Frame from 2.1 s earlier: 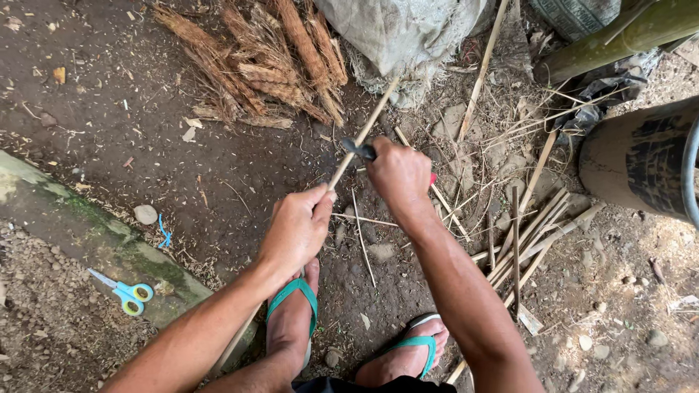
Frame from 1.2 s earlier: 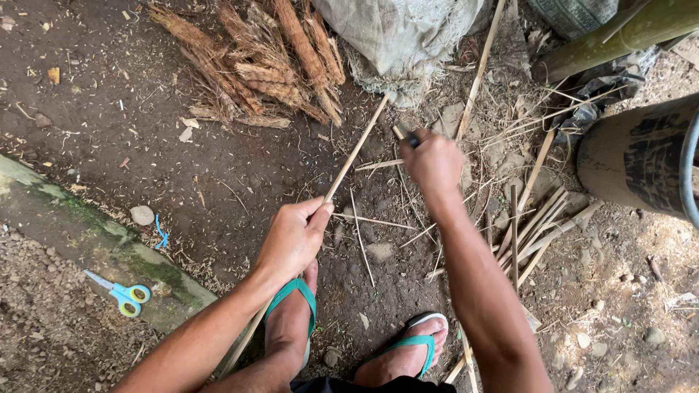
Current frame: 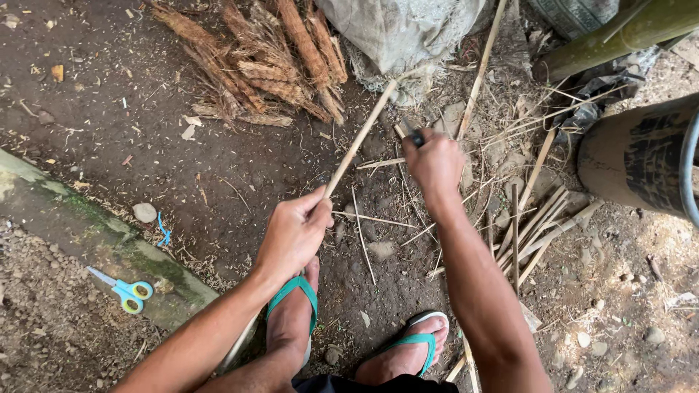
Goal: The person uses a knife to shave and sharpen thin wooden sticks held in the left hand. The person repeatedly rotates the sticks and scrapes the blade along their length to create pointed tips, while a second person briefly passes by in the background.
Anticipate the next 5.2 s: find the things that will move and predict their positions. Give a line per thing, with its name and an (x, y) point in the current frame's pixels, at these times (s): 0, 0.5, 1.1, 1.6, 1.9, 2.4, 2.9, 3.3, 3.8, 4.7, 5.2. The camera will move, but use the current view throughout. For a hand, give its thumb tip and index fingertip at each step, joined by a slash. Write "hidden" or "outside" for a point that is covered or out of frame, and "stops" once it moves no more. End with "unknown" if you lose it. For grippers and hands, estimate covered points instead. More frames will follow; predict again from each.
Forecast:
long thin bamboo stick: (330, 189) (327, 183) (343, 208) (328, 187) (328, 186) (335, 191) (341, 197) (342, 207) (336, 213) (332, 223) (284, 265)
black utility knife with red end: (418, 139) (346, 180) (430, 120) (349, 187) (350, 179) (360, 179) (400, 134) (422, 124) (441, 141) (430, 150) (364, 167)
left hand: (328, 203)/(328, 185) (326, 194)/(331, 181) (337, 224)/(343, 206) (332, 195)/(332, 177) (332, 193)/(334, 185) (335, 206)/(333, 184) (342, 209)/(340, 187) (344, 222)/(345, 201) (333, 229)/(334, 211) (336, 237)/(333, 215) (337, 174)/(343, 163)
right hand: (414, 138)/(417, 144) (348, 167)/(357, 179) (433, 115)/(435, 126) (349, 181)/(354, 188) (343, 174)/(359, 179) (375, 161)/(373, 173) (408, 129)/(400, 144) (420, 120)/(425, 130) (436, 137)/(433, 142) (416, 124)/(402, 133) (360, 159)/(369, 164)

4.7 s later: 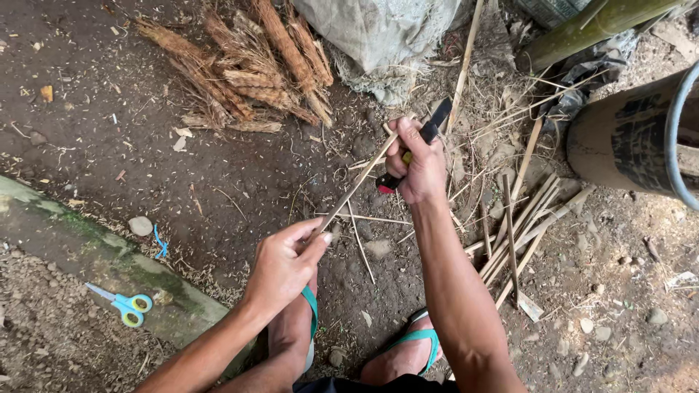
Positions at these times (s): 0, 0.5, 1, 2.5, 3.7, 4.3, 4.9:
long thin bamboo stick: (324, 224) (279, 268) (272, 290) (335, 192) (334, 203) (331, 196) (332, 195)
black utility knife with red end: (416, 145) (353, 166) (375, 156) (403, 131) (420, 126) (371, 157) (392, 149)
left hand: (329, 237)/(325, 216) (326, 174)/(332, 164) (327, 195)/(329, 181) (330, 204)/(330, 187) (328, 215)/(340, 197) (325, 211)/(334, 192) (326, 209)/(337, 194)
right hand: (401, 120)/(388, 130) (349, 159)/(359, 163) (371, 149)/(368, 151) (396, 124)/(395, 127) (399, 103)/(385, 108) (369, 140)/(371, 156) (385, 132)/(384, 148)

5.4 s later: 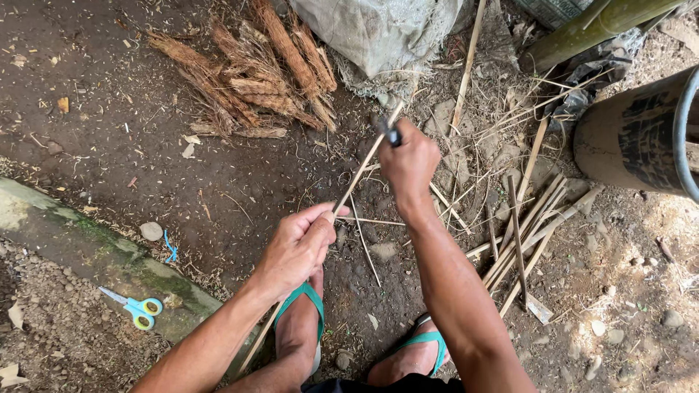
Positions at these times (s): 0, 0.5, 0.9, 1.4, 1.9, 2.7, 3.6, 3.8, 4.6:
long thin bamboo stick: (336, 210) (333, 205) (336, 220) (334, 197) (357, 165) (368, 180) (378, 190) (387, 211) (379, 173)
black utility knife with red end: (394, 138) (372, 165) (418, 122) (388, 155) (414, 136) (410, 122) (423, 115) (473, 83) (434, 132)
left hand: (330, 219)/(350, 213) (326, 213)/(345, 208) (328, 226)/(348, 225) (331, 211)/(344, 202) (334, 215)/(349, 202) (361, 220)/(363, 193) (361, 229)/(378, 222) (371, 241)/(386, 235) (354, 221)/(368, 201)
right hand: (400, 132)/(394, 145) (374, 148)/(375, 163) (419, 116)/(416, 128) (370, 137)/(355, 150) (392, 121)/(389, 134) (405, 114)/(400, 127) (421, 105)/(410, 117) (463, 80)/(451, 91) (413, 117)/(398, 119)

